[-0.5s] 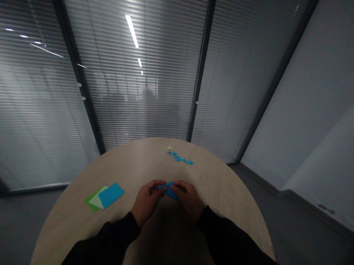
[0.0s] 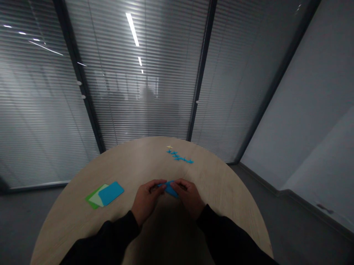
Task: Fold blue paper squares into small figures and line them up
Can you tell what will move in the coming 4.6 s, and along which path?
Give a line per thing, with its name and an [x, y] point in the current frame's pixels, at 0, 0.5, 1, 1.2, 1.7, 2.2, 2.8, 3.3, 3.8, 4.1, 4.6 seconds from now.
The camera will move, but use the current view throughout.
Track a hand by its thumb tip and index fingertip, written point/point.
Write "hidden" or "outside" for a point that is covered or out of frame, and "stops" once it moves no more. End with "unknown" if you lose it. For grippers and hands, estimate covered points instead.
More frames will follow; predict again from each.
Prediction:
blue paper square: [170, 188] [169, 190] [166, 190] [165, 190] [165, 189] [163, 187] [161, 186] [163, 184] [167, 180] stops
left hand: [166, 186]/[167, 183] [164, 185]/[165, 183] [160, 182]/[158, 178] [159, 181]/[157, 178] [159, 179]/[159, 178] [160, 179]/[162, 184] [160, 181]/[161, 189] [160, 180]/[161, 187] [164, 186]/[164, 197] [165, 188]/[164, 200] [166, 189]/[165, 200]
right hand: [171, 183]/[171, 188] [171, 184]/[171, 188] [170, 185]/[171, 191] [170, 185]/[172, 192] [170, 185]/[171, 192] [167, 186]/[169, 192] [166, 189]/[167, 194] [168, 187]/[168, 192] [172, 182]/[172, 187] stops

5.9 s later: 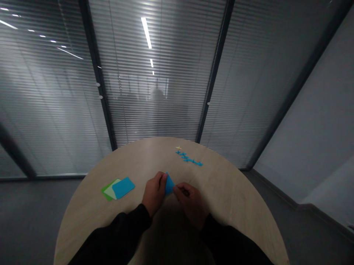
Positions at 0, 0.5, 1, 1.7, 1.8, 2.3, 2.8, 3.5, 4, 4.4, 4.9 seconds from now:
blue paper square: [169, 184] [168, 187] [176, 188] [176, 184] [177, 184] [176, 185] [174, 181] [174, 182] [174, 179] [173, 183] [174, 184]
left hand: [166, 175]/[168, 181] [166, 174]/[167, 180] [173, 189]/[169, 192] [174, 188]/[171, 193] [173, 187]/[171, 192] [174, 191]/[172, 194] [173, 185]/[171, 190] [172, 186]/[171, 188] [168, 180]/[168, 183] [170, 181]/[170, 187] [170, 182]/[170, 184]
right hand: [173, 187]/[173, 194] [172, 188]/[172, 195] [178, 184]/[179, 186] [175, 189]/[175, 192] [175, 188]/[176, 192] [175, 191]/[177, 195] [183, 185]/[184, 188] [179, 186]/[179, 181] [180, 186]/[177, 177] [181, 185]/[179, 177] [179, 192]/[176, 189]

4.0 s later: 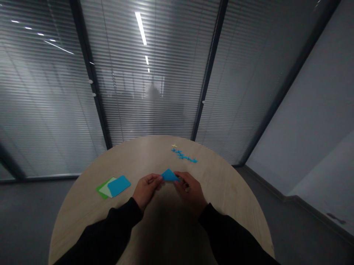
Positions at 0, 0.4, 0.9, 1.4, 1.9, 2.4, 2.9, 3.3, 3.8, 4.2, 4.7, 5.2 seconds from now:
blue paper square: [169, 176] [169, 180] [169, 181] [167, 180] [169, 185] [169, 182] [168, 180] [169, 186] [172, 185] [173, 184] [173, 186] [170, 185]
left hand: [164, 177]/[163, 179] [166, 177]/[166, 183] [166, 178]/[166, 181] [166, 177]/[162, 171] [168, 179]/[164, 172] [172, 182]/[173, 177] [173, 186]/[172, 178] [174, 188]/[176, 187] [172, 185]/[172, 179] [172, 184]/[171, 180] [171, 183]/[171, 180] [165, 176]/[163, 173]
right hand: [176, 182]/[173, 174] [176, 181]/[175, 174] [174, 187]/[171, 185] [171, 186]/[169, 178] [178, 184]/[171, 181] [174, 187]/[171, 186] [174, 183]/[176, 183] [173, 183]/[175, 182] [173, 182]/[173, 184] [174, 181]/[177, 186] [175, 181]/[177, 184] [174, 182]/[177, 187]

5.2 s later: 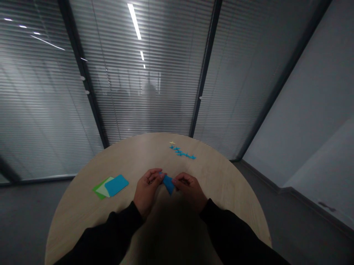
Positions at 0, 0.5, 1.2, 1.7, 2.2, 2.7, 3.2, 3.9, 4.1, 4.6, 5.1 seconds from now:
blue paper square: [168, 183] [167, 184] [166, 181] [166, 178] [169, 173] [171, 173] [165, 177] [164, 180] [162, 183] [164, 179] [167, 179]
left hand: [163, 174]/[161, 171] [162, 172]/[159, 172] [164, 172]/[164, 181] [167, 174]/[166, 182] [168, 178]/[167, 188] [167, 180]/[168, 191] [162, 172]/[162, 181] [163, 170]/[163, 178] [162, 170]/[162, 177] [163, 172]/[161, 180] [164, 178]/[163, 185]
right hand: [172, 180]/[175, 184] [171, 181]/[174, 185] [169, 179]/[171, 184] [170, 179]/[171, 183] [174, 175]/[174, 180] [176, 174]/[177, 179] [170, 179]/[170, 184] [168, 182]/[169, 188] [166, 184]/[168, 189] [170, 181]/[171, 187] [170, 181]/[171, 184]

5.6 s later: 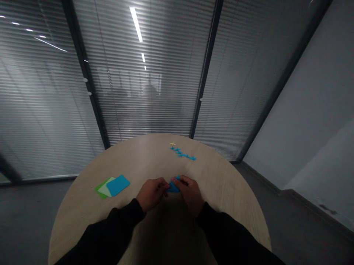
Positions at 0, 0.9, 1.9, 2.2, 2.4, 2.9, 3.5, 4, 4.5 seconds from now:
blue paper square: [174, 186] [170, 176] [170, 177] [169, 178] [168, 176] [168, 180] stops
left hand: [169, 185]/[167, 192] [166, 180]/[164, 189] [166, 179]/[164, 183] [166, 179]/[161, 185] [166, 179]/[162, 184] [167, 180]/[163, 184] [172, 188]/[171, 180] [170, 187]/[172, 178] [169, 185]/[172, 177]
right hand: [174, 177]/[175, 185] [173, 179]/[173, 186] [172, 181]/[176, 186] [179, 180]/[179, 176] [180, 183]/[173, 177] [174, 186]/[174, 184] [174, 182]/[177, 174] [175, 178]/[176, 180] [175, 178]/[175, 179]

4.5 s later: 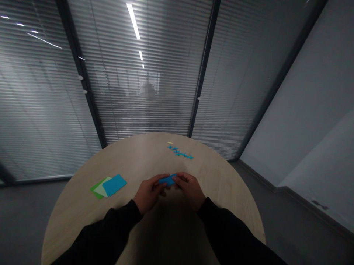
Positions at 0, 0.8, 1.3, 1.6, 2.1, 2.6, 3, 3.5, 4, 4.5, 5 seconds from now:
blue paper square: [168, 180] [166, 185] [166, 187] [167, 184] [166, 182] [168, 182] [169, 180] [167, 181] [169, 181] [168, 186] [167, 185]
left hand: [167, 184]/[169, 176] [169, 187]/[170, 184] [169, 191]/[169, 197] [170, 187]/[169, 194] [170, 187]/[169, 195] [170, 189]/[168, 196] [170, 187]/[169, 194] [169, 188]/[168, 195] [169, 187]/[167, 195] [165, 180]/[167, 190] [167, 183]/[166, 188]
right hand: [172, 177]/[173, 178] [171, 181]/[173, 182] [170, 184]/[171, 184] [168, 186]/[170, 187] [168, 186]/[171, 190] [178, 172]/[176, 175] [169, 182]/[173, 189] [173, 177]/[172, 179] [172, 177]/[176, 184] [172, 181]/[172, 173] [172, 180]/[172, 178]

